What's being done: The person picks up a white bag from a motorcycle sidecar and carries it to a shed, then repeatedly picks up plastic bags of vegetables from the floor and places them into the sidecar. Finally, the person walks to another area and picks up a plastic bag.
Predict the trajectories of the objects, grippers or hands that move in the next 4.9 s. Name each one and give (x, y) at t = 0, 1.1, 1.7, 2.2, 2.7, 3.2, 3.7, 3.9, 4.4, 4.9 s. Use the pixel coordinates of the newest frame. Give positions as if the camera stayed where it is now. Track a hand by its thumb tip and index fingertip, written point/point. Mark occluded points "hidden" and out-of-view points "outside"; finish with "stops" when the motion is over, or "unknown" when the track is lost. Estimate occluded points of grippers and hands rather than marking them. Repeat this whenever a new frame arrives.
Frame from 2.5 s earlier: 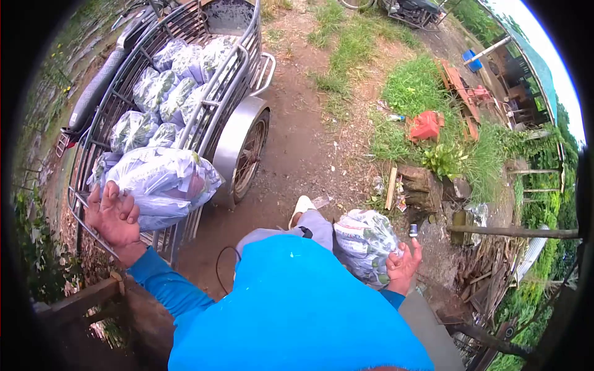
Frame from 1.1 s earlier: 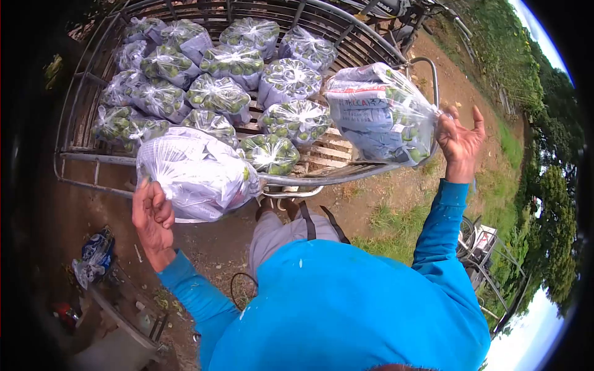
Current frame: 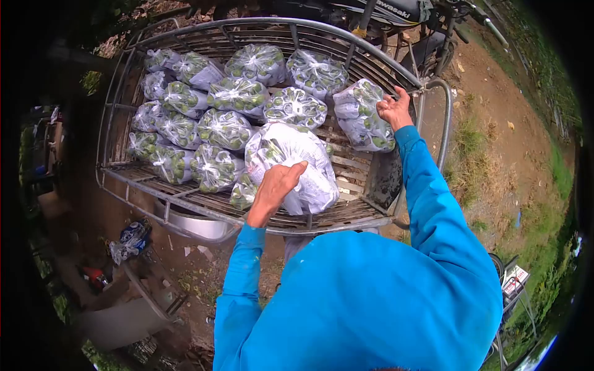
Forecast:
white plastic bag of vegetables: (293, 165) (352, 159) (337, 181) (337, 181) hidden hidden hidden hidden hidden hidden
left hand: (300, 166)/(283, 184) (370, 187)/(358, 190) (296, 210)/(295, 214) (198, 313)/(204, 309) (159, 293)/(163, 290) (147, 280)/(148, 281) (76, 216)/(78, 217) (72, 209)/(74, 210) (67, 207)/(68, 207) (50, 191)/(51, 191)
right hand: (396, 85)/(391, 95) (394, 95)/(386, 96) (318, 173)/(324, 170) (201, 224)/(204, 217) (144, 243)/(145, 241) (89, 237)/(90, 234) (91, 173)/(93, 172) (82, 167)/(84, 166) (55, 165)/(55, 164) (61, 151)/(62, 150)

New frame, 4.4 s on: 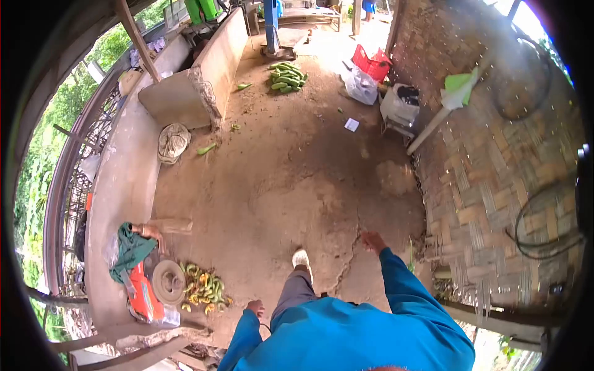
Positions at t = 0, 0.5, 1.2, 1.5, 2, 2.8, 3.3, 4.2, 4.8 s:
left hand: (261, 295)/(262, 299) (270, 139)/(271, 144) (251, 117)/(254, 120) (247, 83)/(249, 87) (242, 85)/(243, 85) (288, 36)/(288, 37) (318, 13)/(318, 15) (355, 18)/(355, 19) (380, 15)/(379, 16)
right hand: (361, 236)/(364, 239) (375, 201)/(376, 205) (341, 83)/(343, 86) (316, 61)/(319, 66) (318, 52)/(321, 54) (330, 17)/(330, 21) (352, 44)/(351, 46) (385, 25)/(385, 25) (399, 29)/(399, 31)

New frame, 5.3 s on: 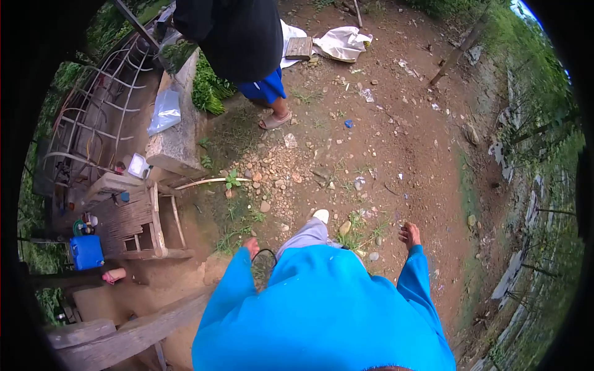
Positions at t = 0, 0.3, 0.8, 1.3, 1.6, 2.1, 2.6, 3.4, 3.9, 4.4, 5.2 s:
left hand: (256, 232)/(258, 237) (334, 107)/(332, 113) (314, 83)/(315, 89) (308, 16)/(309, 20) (303, 10)/(304, 13) (287, 13)/(288, 13) outside outside outside outside outside
right hand: (407, 222)/(405, 223) (388, 227)/(386, 228) (417, 64)/(416, 68) (378, 48)/(379, 51) (363, 18)/(364, 22) outside outside outside outside outside outside

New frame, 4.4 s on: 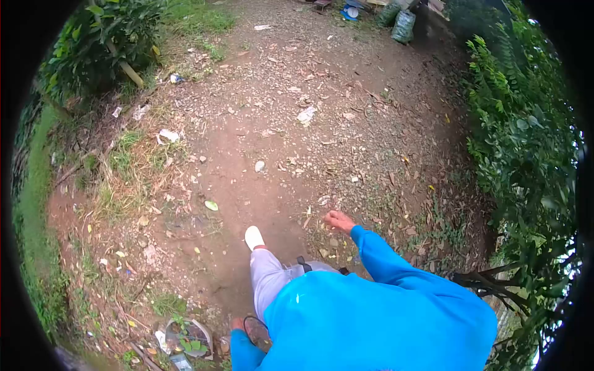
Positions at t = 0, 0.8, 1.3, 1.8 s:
left hand: (234, 311)/(239, 314) (254, 73)/(253, 78) (309, 17)/(308, 19) (339, 12)/(337, 14)
right hand: (326, 219)/(327, 222) (342, 65)/(340, 70) (368, 54)/(367, 57) (382, 41)/(380, 43)

